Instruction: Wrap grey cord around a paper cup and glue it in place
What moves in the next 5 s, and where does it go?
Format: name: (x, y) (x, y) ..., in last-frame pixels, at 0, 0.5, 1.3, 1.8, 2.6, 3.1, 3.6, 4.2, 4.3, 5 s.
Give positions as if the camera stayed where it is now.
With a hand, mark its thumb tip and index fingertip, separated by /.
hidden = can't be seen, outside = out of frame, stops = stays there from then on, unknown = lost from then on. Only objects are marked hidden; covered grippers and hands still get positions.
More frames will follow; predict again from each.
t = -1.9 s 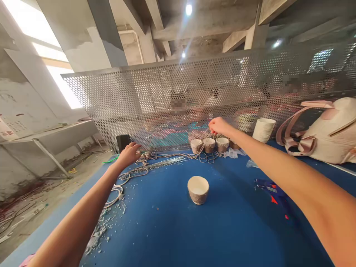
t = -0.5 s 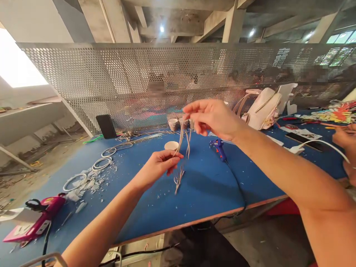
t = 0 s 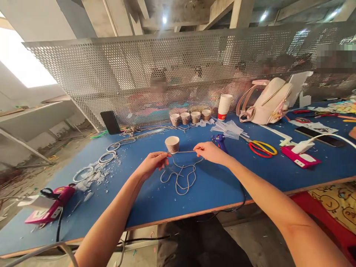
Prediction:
cord-wrapped paper cup: (172, 144) (172, 144) (172, 144) (172, 144) (172, 144) (171, 144) (181, 148) (187, 148) (187, 149) (183, 146)
left hand: (170, 153)/(172, 159) (172, 156)/(173, 161) (182, 148)/(182, 151) (174, 159)/(170, 166) (147, 156)/(146, 151) (173, 150)/(175, 146) (180, 150)/(179, 148) (189, 157)/(189, 158) (188, 157)/(188, 159) (184, 151)/(182, 155)
right hand: (197, 151)/(194, 154) (189, 156)/(189, 162) (184, 163)/(185, 167) (204, 144)/(199, 145) (217, 131)/(213, 133) (198, 148)/(194, 150) (193, 152)/(189, 158) (190, 158)/(192, 167) (189, 159)/(189, 167) (194, 175)/(193, 173)

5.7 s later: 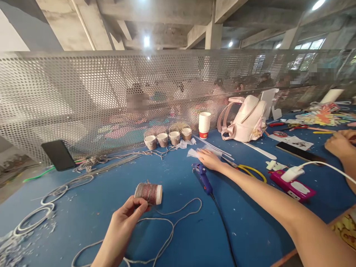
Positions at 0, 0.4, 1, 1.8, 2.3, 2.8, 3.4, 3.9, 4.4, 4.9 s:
grey cord: (164, 231) (169, 222) (154, 243) (151, 244) (152, 246) (151, 251) (150, 255) stops
blue hot glue gun: (202, 177) (202, 177) (202, 177) (202, 177) (201, 173) (186, 202) (181, 214) (181, 212) (180, 217) (180, 218)
left hand: (149, 201)/(147, 209) (151, 202)/(148, 210) (154, 203)/(151, 209) (150, 208)/(149, 212) (147, 205)/(146, 211) (147, 208)/(146, 213) (147, 213)/(151, 217) stops
right hand: (197, 159)/(196, 153) (193, 148)/(193, 145) (202, 141)/(197, 139) (217, 165)/(213, 154) (199, 180)/(200, 181) (185, 210)/(189, 216) (180, 221)/(187, 226) (181, 218)/(189, 225) (179, 220)/(185, 225) (180, 222)/(184, 227)

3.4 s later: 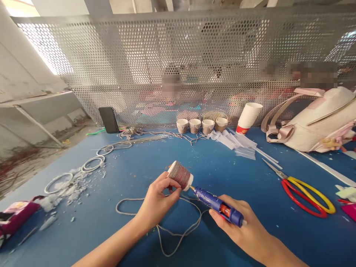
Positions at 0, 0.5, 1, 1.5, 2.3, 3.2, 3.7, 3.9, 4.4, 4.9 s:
blue hot glue gun: (217, 205) (217, 202) (218, 207) (219, 209) (220, 205) (218, 212) (219, 211) (217, 210) (231, 179) (231, 166)
right hand: (211, 209)/(216, 216) (211, 207)/(218, 216) (213, 209)/(216, 216) (213, 211)/(215, 216) (214, 208)/(218, 215) (213, 213)/(214, 219) (213, 213)/(216, 219) (213, 213)/(215, 220) (225, 184)/(225, 196) (225, 167)/(225, 171)

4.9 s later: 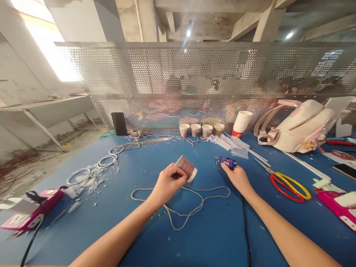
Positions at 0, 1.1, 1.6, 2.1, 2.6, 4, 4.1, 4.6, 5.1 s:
cord-wrapped paper cup: (186, 168) (187, 170) (190, 171) (189, 175) (190, 183) stops
left hand: (183, 178)/(186, 182) (192, 180)/(190, 183) (194, 182)/(192, 186) (189, 184)/(187, 166) (190, 188)/(191, 177) (195, 192)/(194, 177) stops
right hand: (222, 163)/(222, 168) (197, 181)/(194, 186) (195, 186)/(195, 186) (204, 181)/(203, 186) (202, 187)/(203, 193) (200, 191)/(200, 198) (199, 191)/(199, 197) (199, 191)/(202, 196) (199, 193)/(203, 196)

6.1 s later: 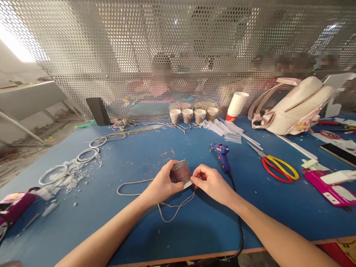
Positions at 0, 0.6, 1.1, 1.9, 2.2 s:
grey cord: (170, 203) (176, 197) (173, 199) (170, 203) (169, 204)
left hand: (183, 182)/(183, 170) (183, 183)/(184, 167) (178, 185)/(185, 165) stops
right hand: (192, 178)/(195, 182) (222, 160)/(224, 164) (211, 175)/(211, 180) (194, 191)/(184, 187) (194, 192)/(184, 189)

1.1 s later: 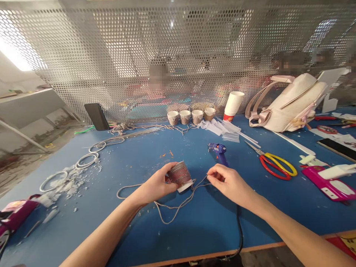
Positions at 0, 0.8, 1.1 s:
right hand: (210, 175)/(210, 180) (193, 192)/(183, 189) (193, 193)/(183, 190)

